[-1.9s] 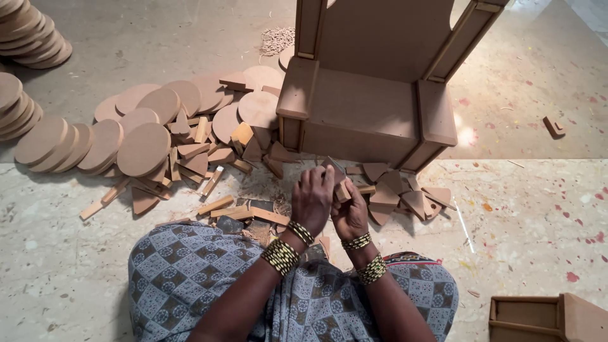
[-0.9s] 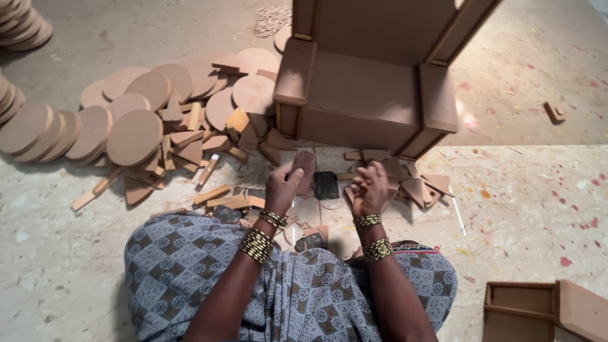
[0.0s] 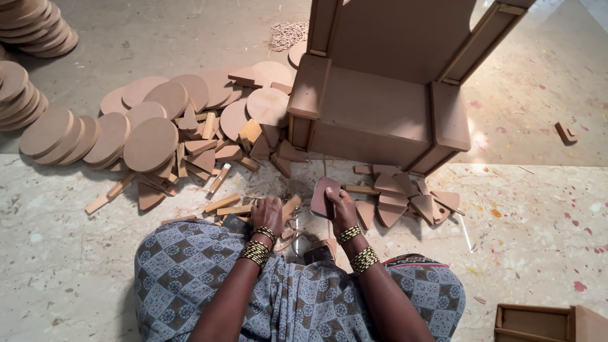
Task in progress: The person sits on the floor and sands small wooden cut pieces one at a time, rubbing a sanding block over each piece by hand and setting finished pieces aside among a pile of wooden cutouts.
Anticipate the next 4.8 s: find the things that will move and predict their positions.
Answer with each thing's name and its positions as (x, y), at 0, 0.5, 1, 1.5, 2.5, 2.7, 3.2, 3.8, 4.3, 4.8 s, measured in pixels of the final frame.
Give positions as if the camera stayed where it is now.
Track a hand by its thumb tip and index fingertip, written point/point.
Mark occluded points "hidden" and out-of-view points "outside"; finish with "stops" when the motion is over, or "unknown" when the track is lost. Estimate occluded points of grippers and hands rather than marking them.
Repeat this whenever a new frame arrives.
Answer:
dark maroon sanding block: (325, 198) (329, 191) (329, 195) (334, 194) (330, 197) (332, 193) (334, 194) (347, 187) (337, 192) (351, 188)
flat tan wooden strip: (290, 207) (307, 207) (312, 208) (315, 213) (316, 214) (317, 209) (315, 207) (318, 202) (337, 210) (334, 202)
left hand: (284, 217)/(277, 204) (303, 192)/(308, 195) (307, 190)/(310, 192) (291, 181)/(313, 180) (287, 174)/(322, 169) (282, 172)/(322, 168) (277, 171)/(322, 168) (272, 170)/(322, 169) (323, 202)/(314, 157) (315, 186)/(326, 192)
right hand: (331, 189)/(328, 188) (329, 187)/(329, 179) (330, 189)/(332, 179) (338, 187)/(335, 182) (331, 192)/(331, 180) (332, 190)/(332, 180) (333, 190)/(335, 183) (345, 182)/(348, 176) (340, 186)/(335, 178) (353, 181)/(350, 171)

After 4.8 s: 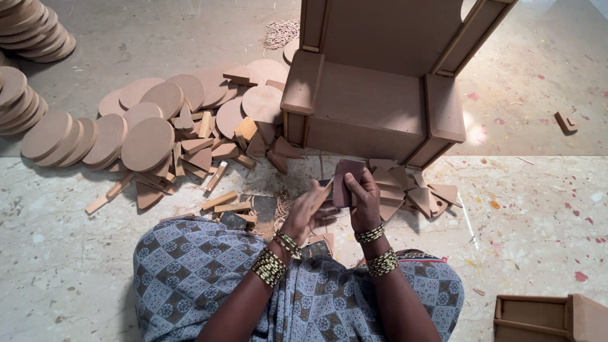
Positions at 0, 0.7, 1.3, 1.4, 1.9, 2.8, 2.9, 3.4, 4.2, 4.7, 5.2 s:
dark maroon sanding block: (348, 182) (333, 188) (322, 195) (344, 184) (346, 183) (338, 186) (321, 197) (320, 197) (334, 189) (351, 177) (342, 183)
flat tan wooden strip: (323, 194) (310, 195) (304, 199) (316, 195) (311, 199) (311, 203) (304, 208) (302, 206) (309, 201) (319, 190) (316, 197)
left hand: (312, 182)/(324, 188) (305, 186)/(314, 191) (305, 185)/(313, 186) (313, 187)/(319, 190) (285, 171)/(319, 166) (283, 174)/(318, 161) (285, 169)/(316, 158) (279, 168)/(316, 158) (283, 178)/(322, 176) (313, 187)/(319, 183) (313, 189)/(322, 193)
right hand: (349, 176)/(346, 166) (332, 185)/(335, 175) (325, 190)/(328, 179) (342, 179)/(343, 171) (344, 177)/(345, 168) (337, 179)/(340, 174) (322, 193)/(325, 185) (320, 194)/(322, 186) (331, 185)/(332, 175) (353, 172)/(352, 168) (341, 179)/(344, 174)

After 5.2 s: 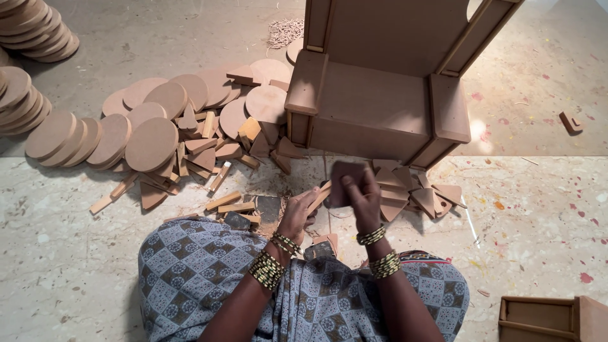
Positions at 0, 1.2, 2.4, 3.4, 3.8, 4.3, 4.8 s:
dark maroon sanding block: (346, 183) (361, 175) (341, 189) (310, 194) (319, 191) (338, 195) (400, 193)
flat tan wooden strip: (319, 198) (315, 179) (308, 207) (282, 197) (309, 162) (352, 174) (379, 183)
left hand: (317, 189)/(325, 193) (316, 185)/(320, 186) (293, 174)/(332, 172) (256, 157)/(306, 148) (276, 185)/(305, 147) (335, 191)/(330, 187) (366, 169)/(376, 162)
right hand: (345, 179)/(348, 175) (364, 169)/(363, 163) (341, 183)/(341, 174) (309, 194)/(317, 184) (322, 186)/(323, 176) (336, 191)/(340, 184) (408, 182)/(414, 183)

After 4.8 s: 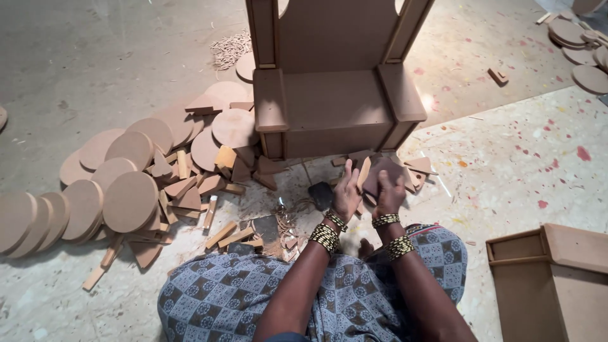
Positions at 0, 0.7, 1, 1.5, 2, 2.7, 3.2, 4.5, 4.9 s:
dark maroon sanding block: (382, 178) (310, 203) (291, 215) (354, 192) (306, 206) (302, 204) (299, 205) (296, 215) (299, 205)
flat tan wooden strip: (363, 174) (348, 204) (348, 204) (384, 192) (376, 192) stops
yellowish wooden stick: (220, 235) (220, 235) (232, 217) (252, 188) (286, 206) (284, 224) (287, 226) (273, 190) (283, 179)
left hand: (347, 164)/(352, 154) (283, 202)/(273, 187) (250, 231)/(231, 223) (260, 188)/(247, 193) (285, 195)/(284, 202) (278, 186)/(289, 182) (284, 190)/(298, 187) (271, 184)/(282, 168) (282, 183)/(287, 163)
right hand: (387, 166)/(392, 164) (309, 195)/(307, 193) (285, 203)/(282, 202) (349, 179)/(352, 178) (302, 200)/(301, 196) (301, 199)/(302, 190) (304, 200)/(311, 172) (295, 212)/(301, 182) (302, 203)/(308, 173)

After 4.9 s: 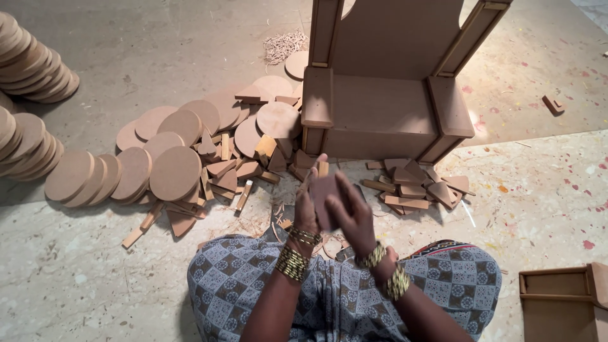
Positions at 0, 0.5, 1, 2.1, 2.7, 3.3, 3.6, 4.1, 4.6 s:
dark maroon sanding block: (327, 201) (345, 170) (329, 206) (360, 163) (338, 185) (343, 165) (330, 182) (336, 173) (342, 164)
yellowish wooden stick: (323, 171) (328, 205) (330, 175) (328, 191) (325, 204) (329, 199) (315, 179) (326, 204) (331, 200)
left hand: (313, 178)/(321, 160) (329, 179)/(341, 180) (317, 179)/(332, 171) (325, 174)/(336, 171) (317, 173)/(331, 164) (321, 171)/(337, 165) (306, 162)/(322, 157) (316, 172)/(335, 165) (322, 174)/(337, 169)
right hand: (331, 200)/(341, 172) (345, 166)/(360, 142) (333, 203)/(345, 178) (364, 160)/(374, 144) (342, 183)/(354, 161) (345, 163)/(362, 140) (335, 186)/(347, 166) (339, 172)/(355, 148) (343, 159)/(360, 135)

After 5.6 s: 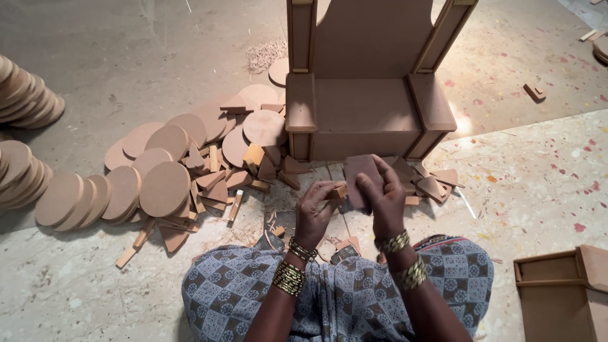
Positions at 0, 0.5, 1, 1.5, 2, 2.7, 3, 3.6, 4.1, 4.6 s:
dark maroon sanding block: (362, 181) (351, 191) (388, 187) (365, 195) (354, 188) (340, 202) (336, 214) (341, 197) (344, 194) (351, 187)
yellowish wooden stick: (339, 192) (327, 195) (370, 183) hidden hidden hidden hidden hidden hidden hidden
yellowish wooden stick: hidden hidden (316, 218) (319, 212) (323, 204) (324, 215) (324, 214) (326, 210) (325, 210) (333, 209)
left hand: (341, 199)/(341, 183) (329, 194)/(335, 189) (364, 177)/(365, 171) (323, 217)/(320, 202) (305, 183)/(331, 184) (290, 185)/(301, 161) (288, 181)/(302, 163) (293, 183)/(336, 173) (292, 185)/(336, 172) (315, 182)/(344, 177)
right hand: (360, 177)/(371, 156) (333, 211)/(335, 199) (368, 189)/(370, 190) (358, 201)/(360, 185) (353, 187)/(362, 166) (342, 201)/(353, 168) (336, 212)/(341, 176) (340, 200)/(354, 165) (346, 196)/(358, 163) (346, 190)/(361, 157)

